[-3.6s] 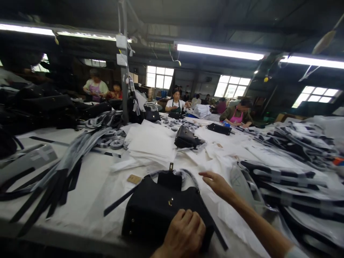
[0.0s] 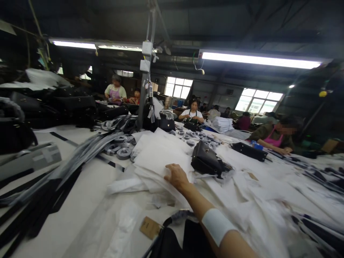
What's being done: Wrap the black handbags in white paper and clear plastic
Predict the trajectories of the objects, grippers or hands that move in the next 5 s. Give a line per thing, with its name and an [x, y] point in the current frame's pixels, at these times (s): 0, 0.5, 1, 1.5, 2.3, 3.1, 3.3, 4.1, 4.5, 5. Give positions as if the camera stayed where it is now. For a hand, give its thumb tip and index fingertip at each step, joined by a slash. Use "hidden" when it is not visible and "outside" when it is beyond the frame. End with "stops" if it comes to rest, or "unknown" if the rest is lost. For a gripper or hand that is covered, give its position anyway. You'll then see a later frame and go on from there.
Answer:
thin white paper sheet: [161, 156] [161, 159] [191, 209] outside outside outside outside outside outside outside
right hand: [167, 177]/[167, 169] [163, 175]/[165, 174] [237, 252]/[224, 255] outside outside outside outside outside outside outside

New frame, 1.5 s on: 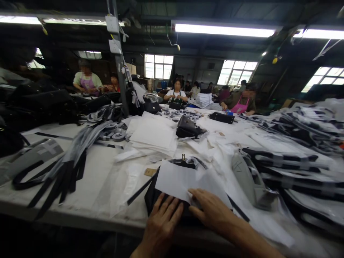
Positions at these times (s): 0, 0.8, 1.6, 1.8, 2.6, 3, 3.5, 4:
left hand: [176, 215]/[184, 204] [168, 213]/[174, 207] [170, 203]/[174, 203] [170, 203]/[173, 204] [182, 198]/[185, 197] [182, 200]/[184, 200] [185, 204]/[185, 209] [184, 208]/[189, 201]
right hand: [194, 208]/[186, 192] [184, 228]/[180, 195] [185, 229]/[179, 196] [181, 222]/[181, 194] [192, 200]/[186, 203] [190, 202]/[185, 204] [190, 200]/[190, 207] [195, 197]/[190, 196]

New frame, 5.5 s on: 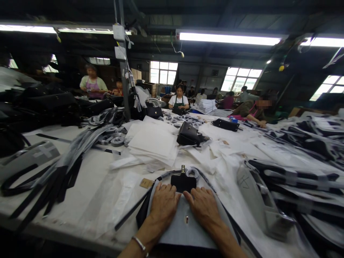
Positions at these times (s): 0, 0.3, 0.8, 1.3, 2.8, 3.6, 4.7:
thin white paper sheet: [185, 219] [185, 218] [184, 220] [188, 227] [188, 220] stops
left hand: [177, 193]/[177, 194] [177, 191]/[176, 194] [176, 190]/[173, 193] [167, 193]/[177, 185] [178, 238]/[194, 233] [189, 249]/[194, 231] [181, 240]/[187, 227]
right hand: [187, 193]/[191, 200] [189, 189]/[193, 198] [193, 188]/[196, 174] [201, 195]/[195, 194] [189, 208]/[190, 203] [190, 212]/[189, 203] [185, 221]/[184, 218]

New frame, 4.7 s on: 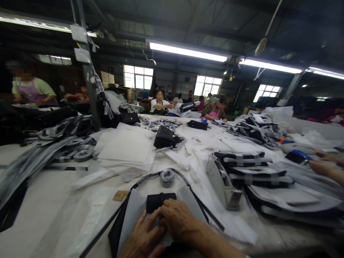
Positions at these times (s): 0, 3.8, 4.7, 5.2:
left hand: [159, 243]/[164, 228] [172, 234]/[179, 219] [184, 235]/[190, 227] [186, 238]/[189, 226]
right hand: [163, 222]/[162, 220] [196, 206]/[191, 201] [180, 189]/[183, 186] [179, 184]/[181, 184]

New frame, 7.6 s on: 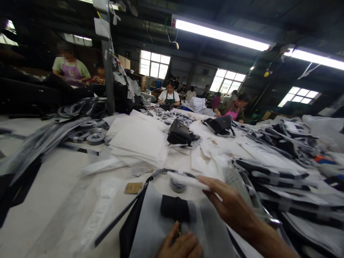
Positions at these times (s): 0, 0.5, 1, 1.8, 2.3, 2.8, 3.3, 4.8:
folded white padding strip: [189, 181] [187, 212] outside [183, 245] [182, 237] [180, 239] [173, 233] [177, 240]
clear plastic strip: [196, 222] [196, 222] [196, 222] [196, 222] [196, 222] [196, 222] [205, 247] outside
left hand: [192, 254]/[200, 250] outside outside/[190, 248] outside [172, 254]/[183, 252] [168, 249]/[177, 250] [187, 239]/[190, 242] outside/[202, 251]

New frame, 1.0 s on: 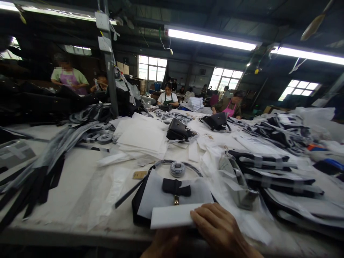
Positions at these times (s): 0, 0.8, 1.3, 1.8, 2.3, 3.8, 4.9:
folded white padding strip: [180, 216] [180, 206] [180, 204] [179, 205] [173, 203] [177, 207] [178, 206]
clear plastic strip: [187, 193] [187, 193] [187, 193] [187, 193] [193, 204] [193, 213] outside
left hand: [187, 228]/[185, 213] [181, 242]/[190, 235] [171, 214]/[179, 213] [168, 212]/[174, 213] [183, 208]/[186, 210] [186, 218]/[194, 212] [191, 223]/[198, 223]
right hand: [198, 221]/[190, 214] [187, 217]/[179, 209] [186, 215]/[178, 210] [186, 219]/[179, 209] [192, 207]/[189, 202] [203, 233]/[199, 231] outside

